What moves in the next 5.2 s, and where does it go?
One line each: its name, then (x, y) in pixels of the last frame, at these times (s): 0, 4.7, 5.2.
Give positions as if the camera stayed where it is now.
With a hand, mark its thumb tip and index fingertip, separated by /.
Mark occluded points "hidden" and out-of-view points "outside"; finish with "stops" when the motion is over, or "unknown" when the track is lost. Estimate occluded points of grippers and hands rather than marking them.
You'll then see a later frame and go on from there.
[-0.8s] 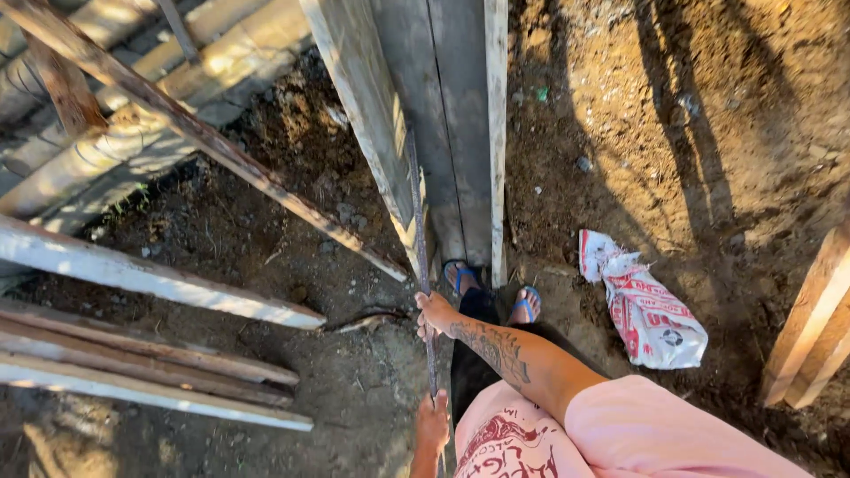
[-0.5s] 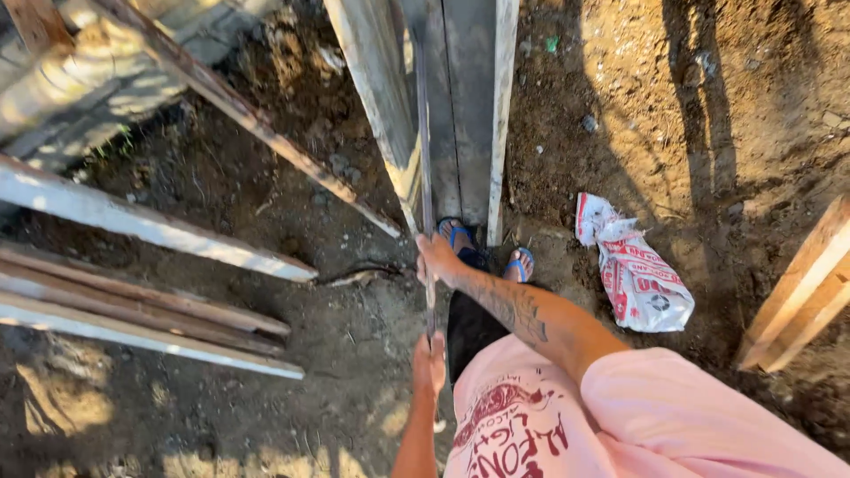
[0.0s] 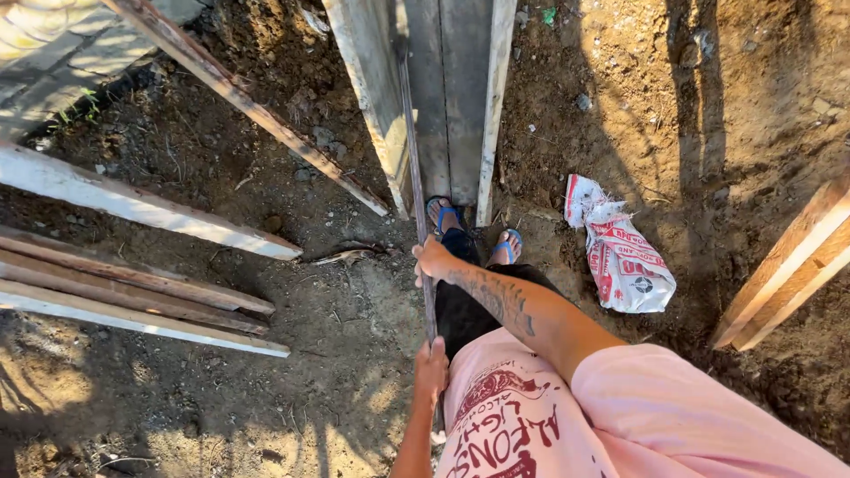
long metal crowbar: (421, 232) outside (323, 148)
right hand: (413, 243)/(419, 245) outside (321, 175)/(333, 147)

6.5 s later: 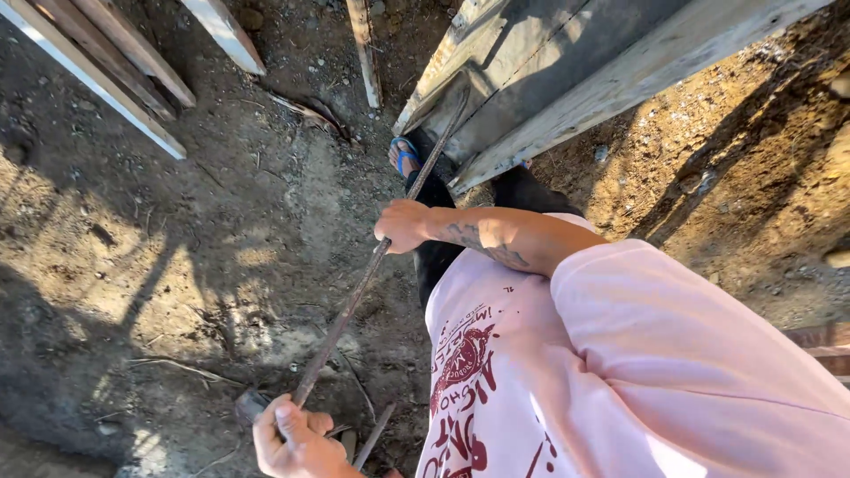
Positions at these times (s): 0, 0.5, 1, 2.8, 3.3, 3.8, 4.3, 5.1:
long metal crowbar: (379, 255) (358, 236) (350, 215) (406, 145) (411, 196) (354, 216) (350, 182) (366, 165)
left hand: (281, 401)/(289, 399) (259, 361)/(271, 355) (229, 329)/(243, 335) (174, 310)/(210, 340) (308, 364)/(310, 340) (248, 325)/(260, 314) (226, 296)/(238, 300) (219, 288)/(237, 289)
right hand: (387, 253)/(395, 242) (372, 239)/(379, 224) (366, 214)/(371, 203) (426, 127)/(448, 127) (416, 150)/(414, 151) (368, 188)/(364, 190) (372, 143)/(367, 150) (388, 131)/(379, 141)

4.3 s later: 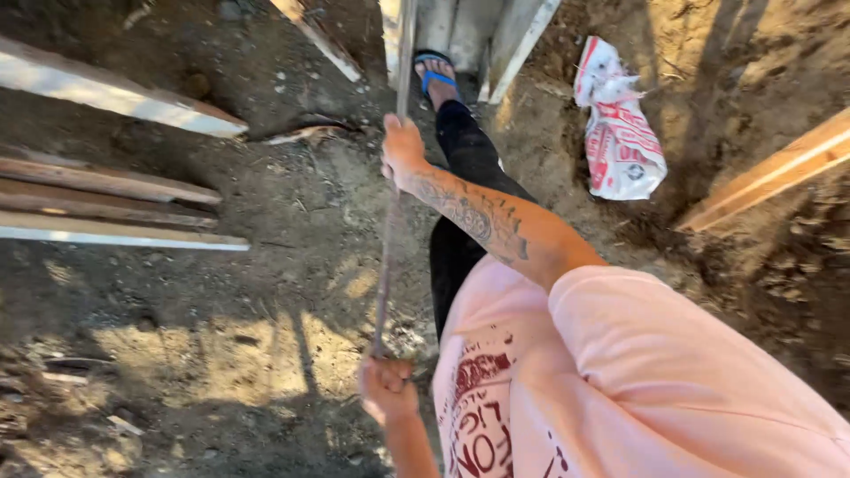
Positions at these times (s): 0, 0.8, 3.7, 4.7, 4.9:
long metal crowbar: (397, 166) (400, 137) (425, 161) (427, 148) (436, 139)
right hand: (388, 110)/(389, 122) (396, 83)/(394, 102) (397, 97)/(417, 84) (396, 90)/(422, 74) (399, 103)/(428, 82)

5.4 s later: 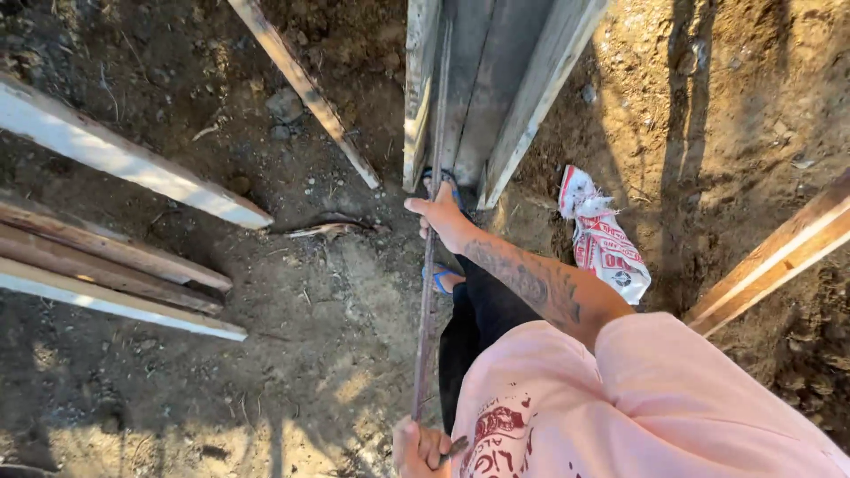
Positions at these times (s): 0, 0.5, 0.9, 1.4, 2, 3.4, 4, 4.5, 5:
long metal crowbar: (432, 226) (440, 207) (446, 203) (426, 202) (438, 230) (472, 248) (467, 240) (483, 217) (486, 198)
left hand: (405, 410)/(417, 417) (421, 396)/(429, 394) (422, 385)/(429, 389) (399, 381)/(399, 370) (429, 386)/(419, 381) (449, 394)/(438, 384) (427, 371)/(420, 371) (443, 343)/(436, 345) (449, 318)/(442, 320)
right hand: (412, 185)/(429, 175) (416, 173)/(436, 168) (416, 169)/(446, 153) (408, 150)/(431, 137) (424, 212)/(434, 204) (465, 235)/(462, 247) (449, 259)/(449, 267) (466, 226)/(467, 242) (472, 199)/(471, 212)

